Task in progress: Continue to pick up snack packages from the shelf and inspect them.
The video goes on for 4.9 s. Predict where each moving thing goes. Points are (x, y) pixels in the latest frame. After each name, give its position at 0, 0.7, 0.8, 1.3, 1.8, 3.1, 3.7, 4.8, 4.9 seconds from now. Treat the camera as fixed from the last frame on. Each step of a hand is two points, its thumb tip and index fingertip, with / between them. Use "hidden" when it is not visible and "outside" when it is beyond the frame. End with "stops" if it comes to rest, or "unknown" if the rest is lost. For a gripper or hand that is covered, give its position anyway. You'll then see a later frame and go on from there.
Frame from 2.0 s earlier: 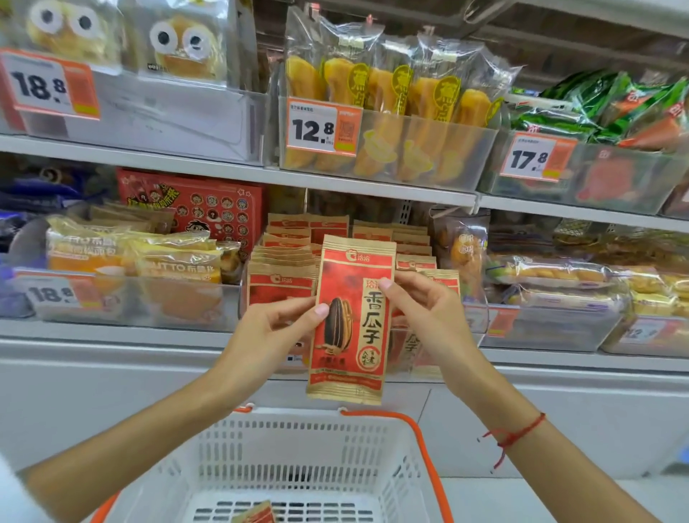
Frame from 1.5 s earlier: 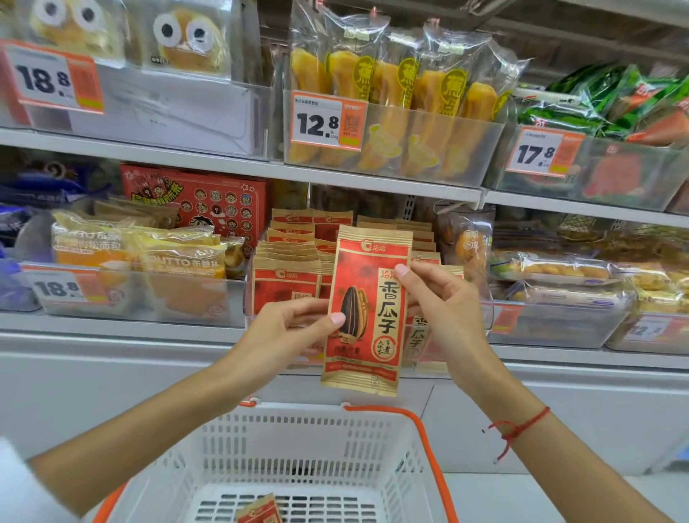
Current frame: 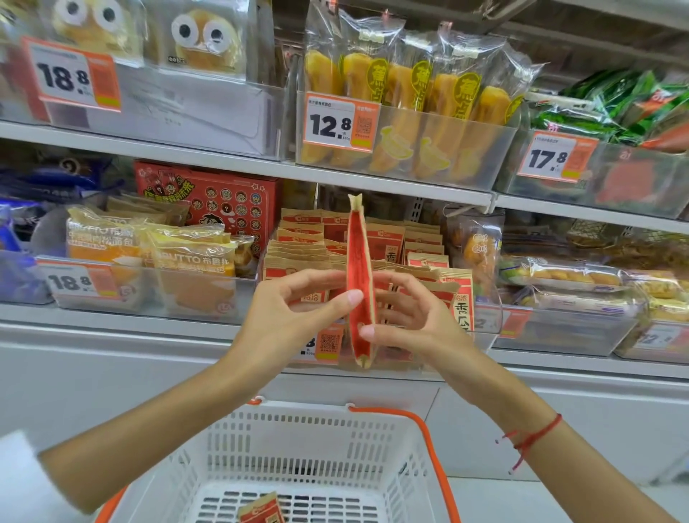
red and tan sunflower seed packet: (361, 283) (351, 261) (351, 262) (338, 285) (353, 274) (351, 273) (359, 275) (393, 199) (389, 208)
left hand: (363, 295)/(361, 270) (327, 265)/(333, 242) (328, 272)/(328, 244) (346, 281)/(342, 259) (326, 277)/(331, 260) (325, 275)/(321, 258) (307, 237)/(305, 204) (365, 183)/(361, 177) (363, 186)/(361, 180)
right hand: (356, 334)/(365, 274) (373, 289)/(386, 248) (367, 296)/(381, 253) (342, 349)/(336, 288) (353, 307)/(385, 265) (356, 309)/(388, 247) (386, 291)/(356, 286) (407, 207)/(405, 193) (402, 215)/(401, 204)

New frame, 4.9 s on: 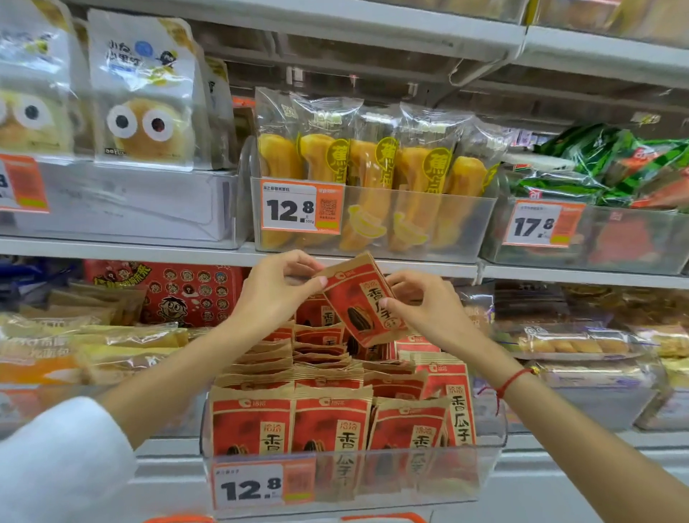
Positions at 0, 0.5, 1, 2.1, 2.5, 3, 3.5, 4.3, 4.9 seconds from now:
red and tan sunflower seed packet: (362, 300) (373, 316) (370, 339) (371, 352) (371, 352) hidden hidden hidden hidden
red and tan sunflower seed packet: hidden hidden hidden (367, 329) (373, 321) (364, 290) (325, 375) (355, 469) (313, 404)
left hand: (330, 276)/(328, 270) (356, 279)/(360, 276) (361, 316)/(363, 312) (356, 321)/(352, 319) (364, 314)/(361, 301) (352, 299)/(350, 270) (306, 402)/(310, 347) (330, 458)/(342, 437) (289, 414)/(294, 385)
right hand: (379, 302)/(376, 290) (382, 299)/(384, 295) (380, 319)/(375, 313) (375, 321)/(375, 319) (391, 299)/(385, 291) (394, 298)/(431, 234) (343, 404)/(356, 366) (382, 387)/(382, 389) (337, 430)/(351, 385)

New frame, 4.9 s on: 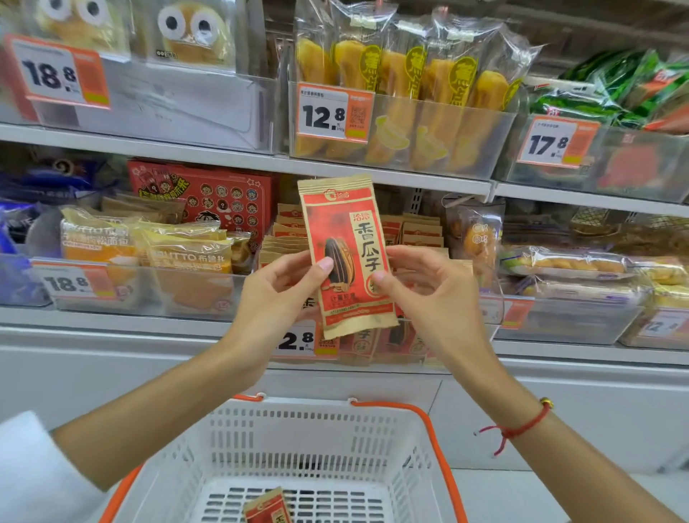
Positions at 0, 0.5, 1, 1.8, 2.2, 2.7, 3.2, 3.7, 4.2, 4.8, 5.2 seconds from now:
red and tan sunflower seed packet: (348, 257) (349, 255) (353, 277) (351, 259) (339, 242) (343, 258) (365, 226) (406, 162) (389, 205) (387, 225) (393, 224)
left hand: (329, 261)/(331, 248) (347, 258)/(343, 236) (372, 282)/(338, 248) (340, 265)/(329, 247) (334, 253)/(321, 237) (345, 254)/(341, 231) (342, 246)/(341, 229) (379, 165)/(381, 145) (373, 173)/(369, 188) (365, 203)/(368, 208) (379, 204)/(381, 203)
right hand: (368, 272)/(379, 242) (347, 301)/(351, 257) (357, 272)/(351, 245) (378, 270)/(384, 248) (365, 271)/(370, 256) (360, 313)/(354, 286) (356, 296)/(406, 215) (432, 187)/(437, 178) (405, 225)/(408, 218) (405, 225)/(407, 220) (406, 221)/(411, 213)

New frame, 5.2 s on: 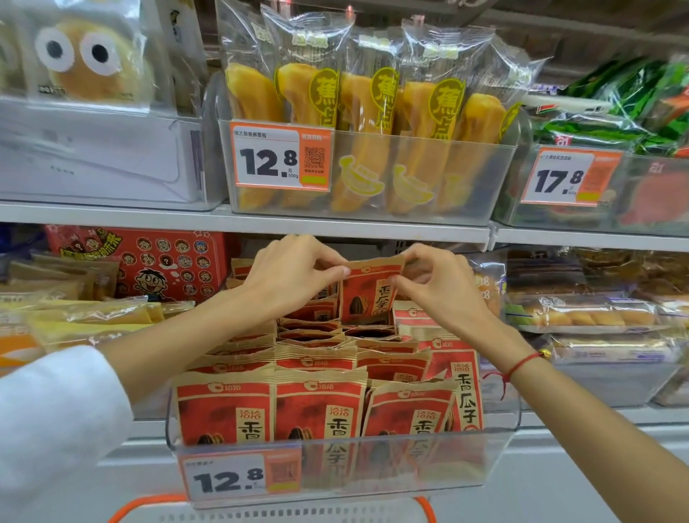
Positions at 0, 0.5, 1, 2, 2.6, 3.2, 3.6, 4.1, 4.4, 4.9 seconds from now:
red and tan sunflower seed packet: (369, 292) (363, 305) (359, 304) (367, 312) (367, 312) (367, 312) hidden hidden hidden hidden
red and tan sunflower seed packet: hidden (360, 274) (360, 274) (360, 274) (363, 291) (371, 253) (316, 360) (279, 486) (289, 487) outside
left hand: (349, 265)/(354, 261) (348, 285)/(349, 280) (344, 284)/(347, 279) (355, 302)/(355, 295) (347, 281)/(338, 271) (357, 256)/(353, 244) (294, 291)/(307, 257) (271, 416)/(276, 388) (275, 433)/(289, 392) (304, 479)/(328, 434)
right hand: (387, 280)/(393, 271) (379, 287)/(380, 285) (375, 289)/(378, 282) (353, 274)/(367, 255) (378, 272)/(375, 274) (393, 263)/(414, 199) (360, 323)/(381, 291) (319, 475)/(353, 370) (323, 443)/(353, 374) (394, 382)/(394, 382)

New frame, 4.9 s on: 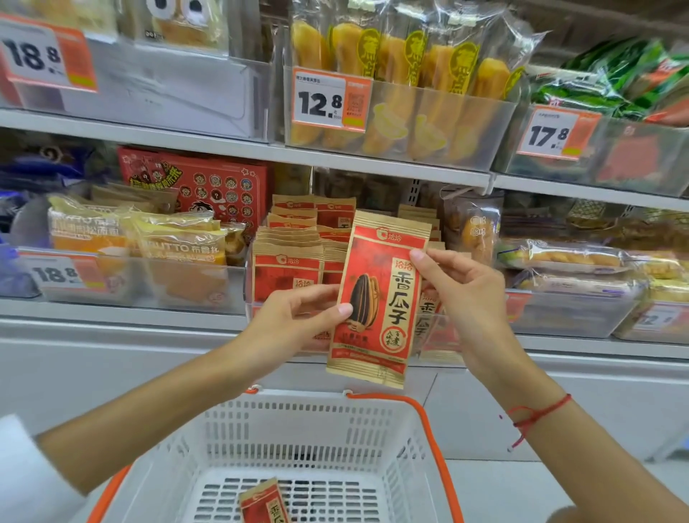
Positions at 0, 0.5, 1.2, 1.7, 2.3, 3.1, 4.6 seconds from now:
red and tan sunflower seed packet: (379, 299) (367, 288) (336, 248) (342, 268) (346, 266) (382, 307) (357, 267)
left hand: (349, 305)/(364, 286) (337, 298)/(349, 273) (342, 267)/(319, 227) (357, 274)/(343, 240) (332, 271)/(335, 250) (353, 299)/(359, 275) (330, 268)/(329, 238)
right hand: (412, 251)/(412, 251) (403, 255)/(400, 254) (349, 293)/(369, 258) (356, 322)/(345, 293) (343, 294)/(378, 249) (407, 249)/(417, 240) (376, 305)/(353, 274)

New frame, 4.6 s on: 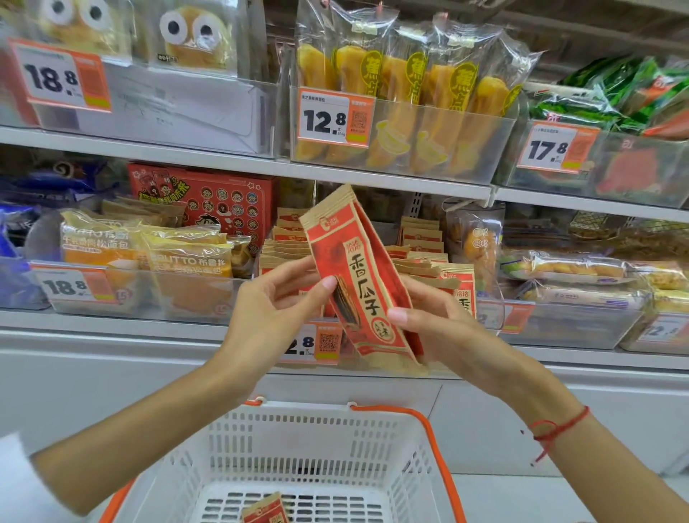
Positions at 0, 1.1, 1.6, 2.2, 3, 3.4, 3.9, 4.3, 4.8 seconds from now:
red and tan sunflower seed packet: (363, 283) (415, 171) (389, 213) (393, 224) (384, 238) (382, 235) (396, 221) (396, 221) hidden
red and tan sunflower seed packet: (457, 306) (457, 306) (457, 306) (457, 306) (457, 306) (457, 306) (457, 306) (457, 306) (461, 322)
left hand: (336, 282)/(335, 253) (388, 191)/(389, 186) (373, 214)/(363, 208) (374, 212)/(377, 211) (371, 226)/(369, 227) (370, 226)/(369, 222) (441, 255)/(436, 253) (407, 277)/(421, 234) (414, 273)/(429, 250)
right hand: (380, 319)/(357, 288) (434, 193)/(436, 181) (406, 224)/(405, 222) (402, 229)/(404, 225) (394, 222)/(382, 221) (394, 234)/(389, 229) (447, 260)/(431, 258) (453, 276)/(439, 254) (466, 290)/(457, 259)

